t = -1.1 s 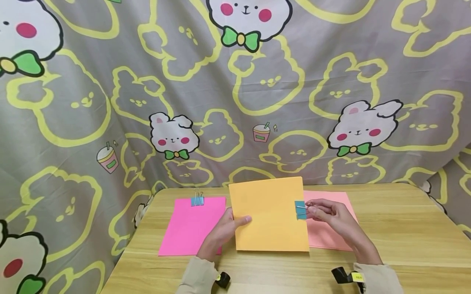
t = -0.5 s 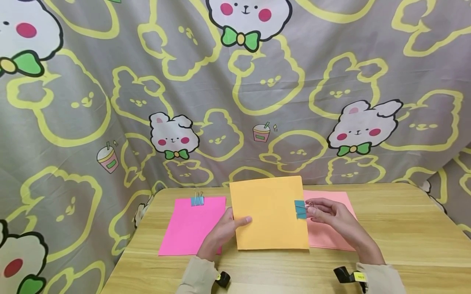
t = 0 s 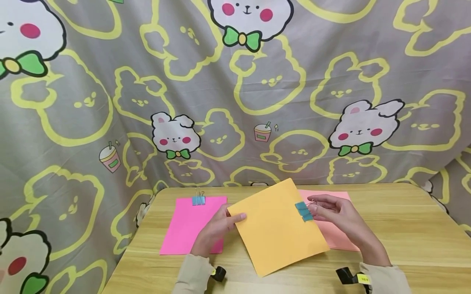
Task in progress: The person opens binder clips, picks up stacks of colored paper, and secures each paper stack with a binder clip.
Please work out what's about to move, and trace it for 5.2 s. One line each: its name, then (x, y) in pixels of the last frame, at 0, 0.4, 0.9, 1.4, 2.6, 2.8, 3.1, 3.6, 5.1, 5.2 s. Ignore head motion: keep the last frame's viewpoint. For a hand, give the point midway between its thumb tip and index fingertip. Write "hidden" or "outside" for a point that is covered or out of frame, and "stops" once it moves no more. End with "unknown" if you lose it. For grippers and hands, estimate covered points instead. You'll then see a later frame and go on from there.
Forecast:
orange paper stack: (277, 226) (289, 243) (279, 255) (272, 258) (229, 231) (229, 229) (237, 229) (253, 231) (257, 229) (256, 228)
blue binder clip: (304, 212) (303, 218) (288, 225) (280, 226) (230, 197) (231, 196) (236, 197) (251, 200) stops
blue binder clip: hidden hidden (280, 210) (280, 210) (277, 209) (277, 209) (281, 210) (311, 204) (346, 212) (348, 212)
left hand: (250, 216) (253, 229) (262, 230) (247, 228) (210, 208) (210, 207) (217, 207) (233, 208) stops
right hand: (313, 204) (307, 207) (289, 216) (288, 213) (279, 213) (279, 212) (286, 208) (317, 204) (357, 212) (358, 212)

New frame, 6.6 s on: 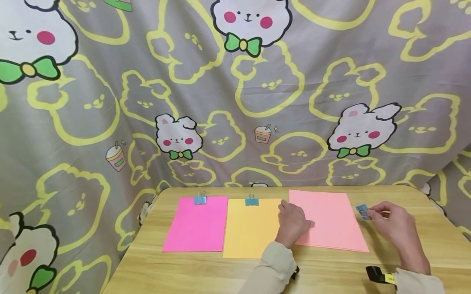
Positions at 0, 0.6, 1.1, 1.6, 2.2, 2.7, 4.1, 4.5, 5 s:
light pink paper stack: (327, 220) (331, 229) (340, 235) (343, 237) (342, 238) (327, 224) (270, 206) (271, 201) (271, 201)
blue binder clip: (364, 212) (371, 213) (377, 214) (379, 215) (380, 215) (377, 212) (373, 212) (366, 212) (363, 211)
left hand: (305, 221) (311, 227) (313, 227) (316, 226) (311, 218) (306, 213) (254, 206) stops
right hand: (374, 212) (382, 212) (390, 213) (392, 214) (392, 214) (390, 211) (383, 211) (377, 211) (373, 210)

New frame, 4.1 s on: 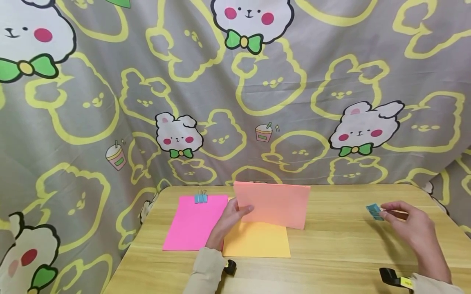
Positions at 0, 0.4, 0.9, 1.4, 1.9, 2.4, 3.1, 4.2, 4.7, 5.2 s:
light pink paper stack: (272, 205) (272, 200) (272, 201) (271, 204) (274, 208) (275, 208) (279, 210) (282, 211) stops
blue binder clip: (375, 212) (368, 212) (365, 210) (348, 208) (339, 209) (329, 208) (320, 208) (313, 211) (312, 210) (312, 207)
left hand: (255, 205) (256, 206) (255, 205) (254, 205) (256, 208) (258, 210) (261, 211) stops
right hand: (385, 210) (379, 210) (375, 210) (359, 209) (351, 208) (341, 207) (333, 208) (324, 209) (324, 209) (325, 204)

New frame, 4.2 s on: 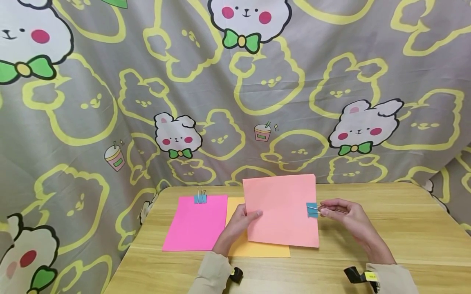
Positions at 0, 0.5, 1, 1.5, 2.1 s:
light pink paper stack: (281, 211) (282, 209) (282, 207) (294, 217) (307, 230)
blue binder clip: (312, 210) (312, 209) (312, 206) (320, 206) (327, 208)
left hand: (263, 212) (264, 211) (262, 209) (257, 208) (272, 224)
right hand: (324, 209) (324, 208) (324, 203) (331, 199) (337, 199)

